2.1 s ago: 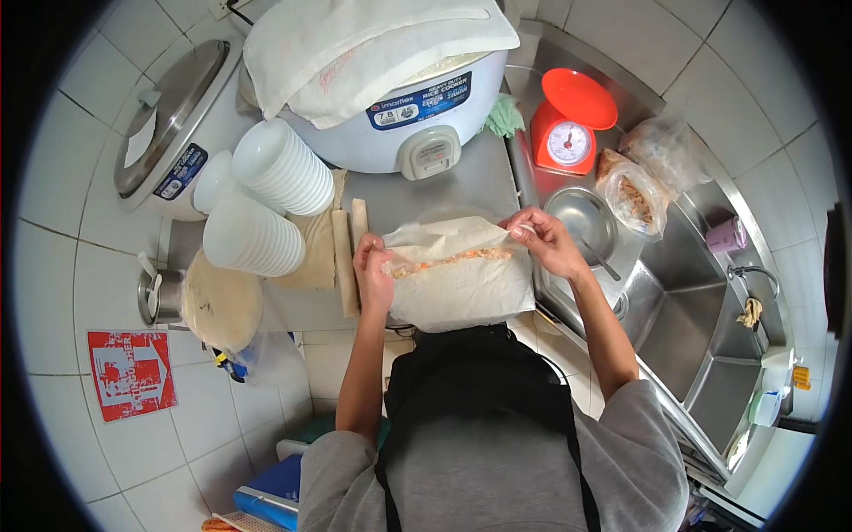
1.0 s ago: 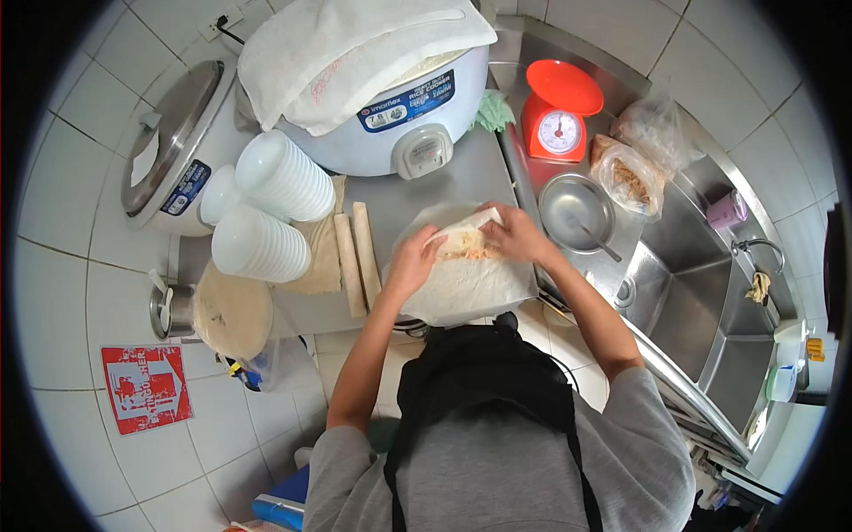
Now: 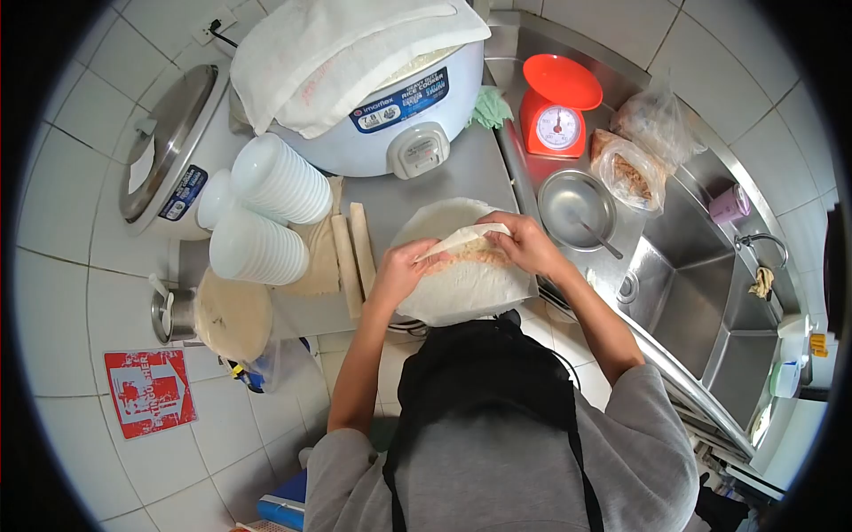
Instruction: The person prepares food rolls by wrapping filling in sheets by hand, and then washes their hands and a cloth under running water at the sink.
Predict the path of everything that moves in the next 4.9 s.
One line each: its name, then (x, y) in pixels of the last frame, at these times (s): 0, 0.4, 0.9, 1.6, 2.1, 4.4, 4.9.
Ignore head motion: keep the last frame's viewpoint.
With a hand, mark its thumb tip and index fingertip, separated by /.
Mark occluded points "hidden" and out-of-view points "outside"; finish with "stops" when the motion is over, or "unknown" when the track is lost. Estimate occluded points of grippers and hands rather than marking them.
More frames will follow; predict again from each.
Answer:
torn spring roll wrapper: (463, 241) (453, 237) (461, 233) (467, 217) (480, 212) hidden (814, 354)
left hand: (442, 260)/(434, 247) (408, 249)/(408, 233) (443, 242)/(431, 216) (459, 219)/(458, 210) (449, 217)/(456, 215) unknown
right hand: (490, 236)/(480, 227) (483, 224)/(476, 217) (470, 214)/(460, 213) (455, 195)/(450, 195) (477, 201)/(471, 196) unknown

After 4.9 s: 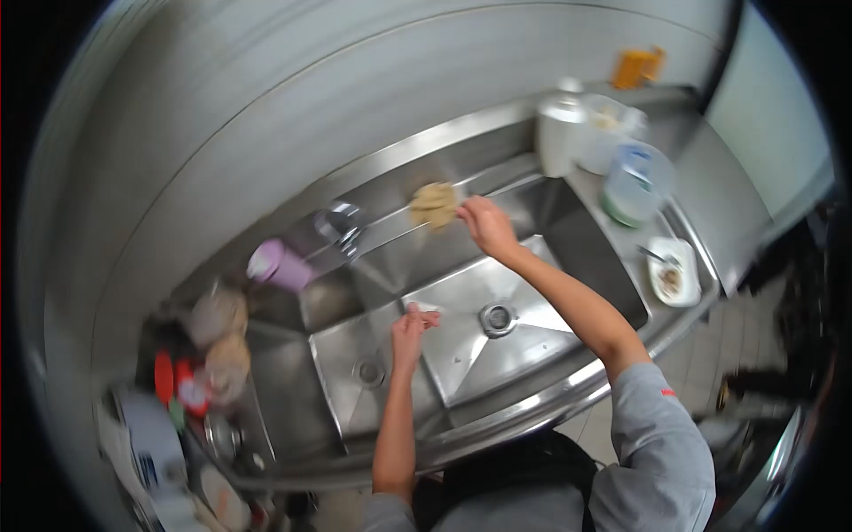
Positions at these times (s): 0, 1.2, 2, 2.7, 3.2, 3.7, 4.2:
left hand: (412, 306)/(430, 321) (221, 524)/(209, 517) (228, 520)/(216, 510) (228, 512)/(218, 503) (219, 511)/(213, 504) (193, 497)/(200, 490) (196, 502)/(203, 496)
right hand: (461, 211)/(467, 214) (228, 512)/(215, 502) (225, 515)/(213, 507) (226, 507)/(214, 499) (214, 495)/(207, 488) (205, 491)/(199, 484) (219, 515)/(208, 510)

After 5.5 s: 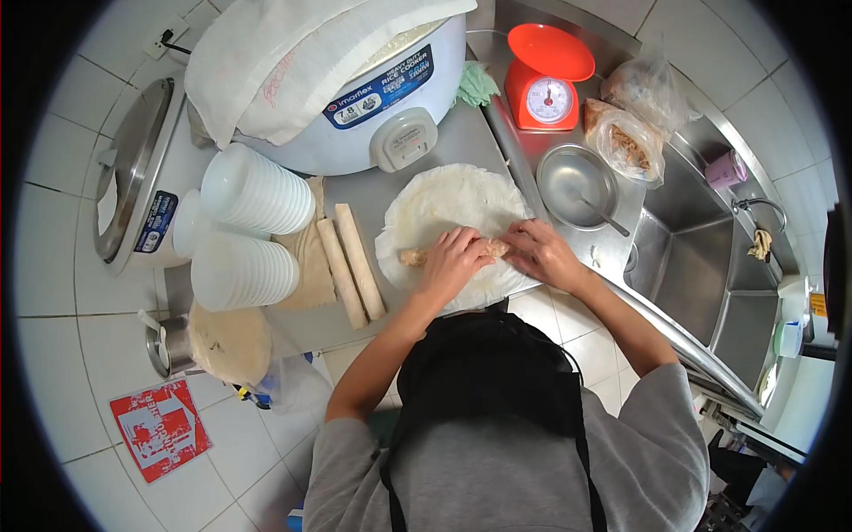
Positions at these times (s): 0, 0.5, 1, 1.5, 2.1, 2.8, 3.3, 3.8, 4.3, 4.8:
round spring roll wrapper: (453, 226) (453, 226) (453, 226) (453, 226) (453, 226) (453, 226) (453, 226) (452, 238) (446, 238) (433, 213)
left hand: (494, 264)/(489, 241) (494, 258)/(488, 233) (461, 267)/(457, 239) (421, 269)/(416, 245) (453, 267)/(444, 230) (493, 262)/(491, 232) (429, 270)/(419, 245) (425, 275)/(415, 248) (425, 296)/(419, 278) (401, 227)/(398, 212)
right hand: (512, 261)/(505, 235) (506, 257)/(503, 234) (476, 270)/(469, 241) (434, 270)/(431, 251) (500, 255)/(497, 237) (513, 258)/(508, 229) (504, 256)/(501, 235) (502, 298)/(495, 283) (493, 274)/(496, 267) (480, 192)/(481, 187)

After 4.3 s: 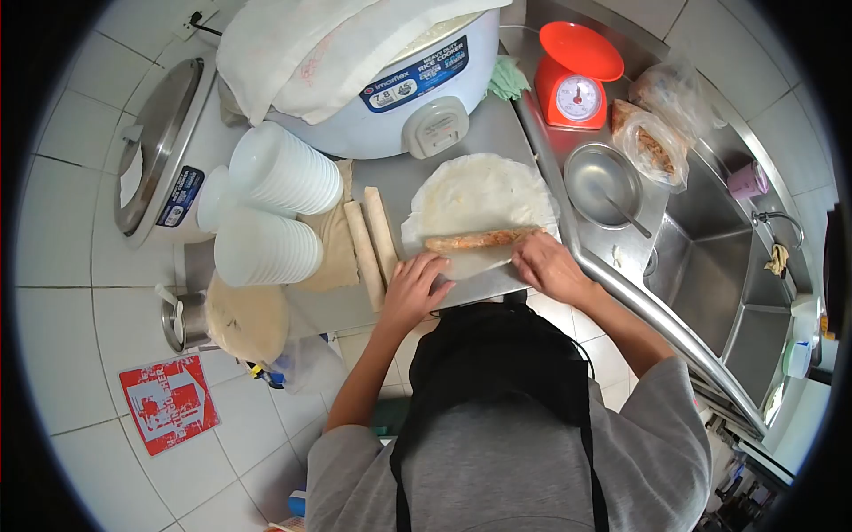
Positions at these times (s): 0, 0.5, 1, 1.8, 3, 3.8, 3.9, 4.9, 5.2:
round spring roll wrapper: (479, 219) (470, 202) (479, 195) (487, 215) (499, 209) (484, 219) (482, 218) (493, 212) (492, 210)
left hand: (448, 282)/(444, 264) (429, 213)/(427, 198) (476, 238)/(472, 214) (505, 178)/(502, 183) (496, 187)/(502, 182) (491, 194)/(499, 183) (492, 194)/(500, 184) (490, 189)/(500, 179) (445, 212)/(456, 197)
right hand: (518, 265)/(521, 258) (508, 183)/(509, 179) (504, 234)/(501, 213) (517, 245)/(514, 226) (477, 248)/(470, 227) (533, 244)/(527, 225) (530, 243)/(525, 224) (468, 253)/(464, 235) (468, 250)/(464, 234)

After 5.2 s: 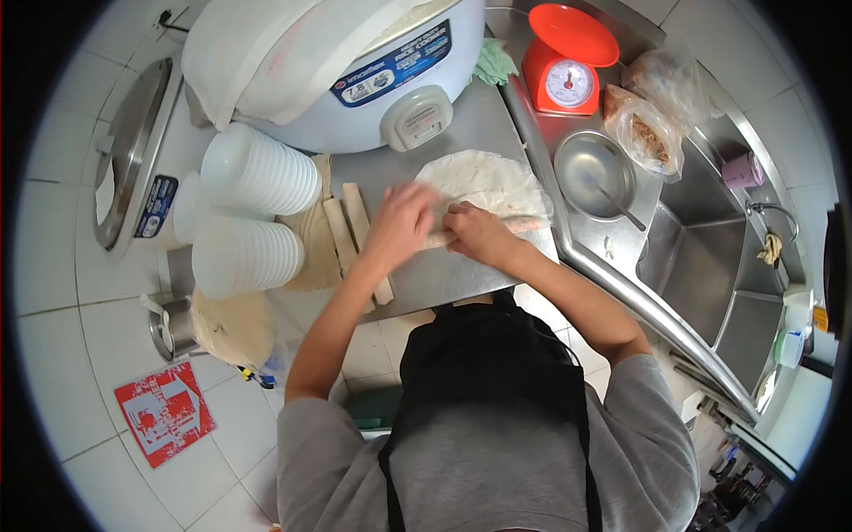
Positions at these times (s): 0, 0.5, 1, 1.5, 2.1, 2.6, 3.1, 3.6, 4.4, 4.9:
left hand: (430, 209)/(440, 193) (439, 254)/(434, 233) (438, 259)/(431, 232) (436, 256)/(431, 233) (436, 254)/(428, 235) (459, 249)/(456, 219) (465, 240)/(466, 217) (469, 229)/(467, 198) (465, 232)/(467, 204) (470, 229)/(473, 205)
right hand: (455, 246)/(450, 230) (450, 247)/(445, 228) (450, 245)/(446, 230) (503, 230)/(502, 221) (530, 232)/(528, 217) (498, 242)/(488, 227) (496, 234)/(482, 215) (493, 220)/(482, 202) (496, 227)/(483, 208) (581, 188)/(588, 172)

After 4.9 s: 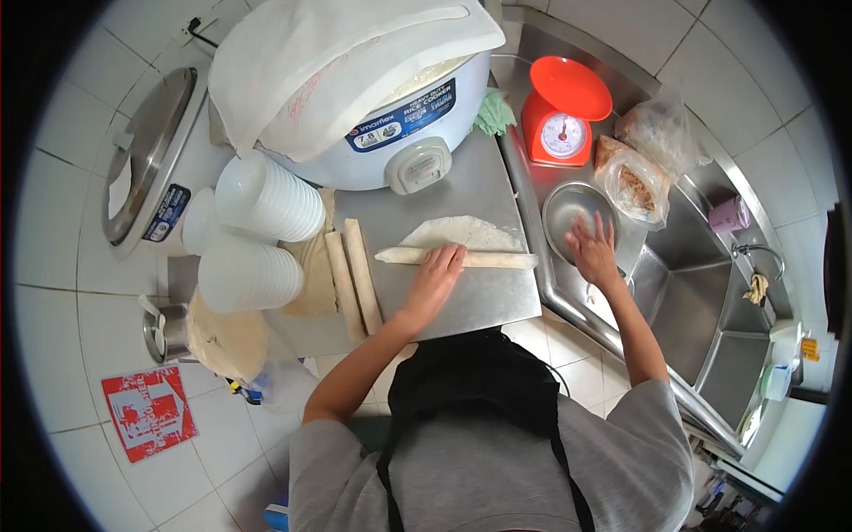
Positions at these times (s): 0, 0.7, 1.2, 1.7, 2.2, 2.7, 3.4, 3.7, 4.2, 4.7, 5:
round spring roll wrapper: (459, 253) (452, 251) (454, 251) (453, 253) (452, 257) (452, 258) (459, 249) (461, 248) (462, 243) (462, 231) (465, 220)
left hand: (460, 271)/(463, 249) (453, 274)/(461, 249) (454, 273)/(460, 252) (453, 273)/(460, 249) (456, 274)/(461, 252) (457, 272)/(462, 248) (460, 272)/(464, 247) (457, 268)/(461, 244) (459, 257)/(463, 231) (463, 248)/(462, 214) (463, 232)/(463, 199)
right hand: (566, 236)/(574, 221) (503, 251)/(483, 227) (552, 217)/(552, 195) (491, 232)/(483, 224) (416, 238)/(396, 232) (443, 249)/(419, 241) (485, 273)/(475, 252) (479, 271)/(471, 249) (476, 263)/(470, 244) (475, 245)/(474, 233) (478, 226)/(474, 215)

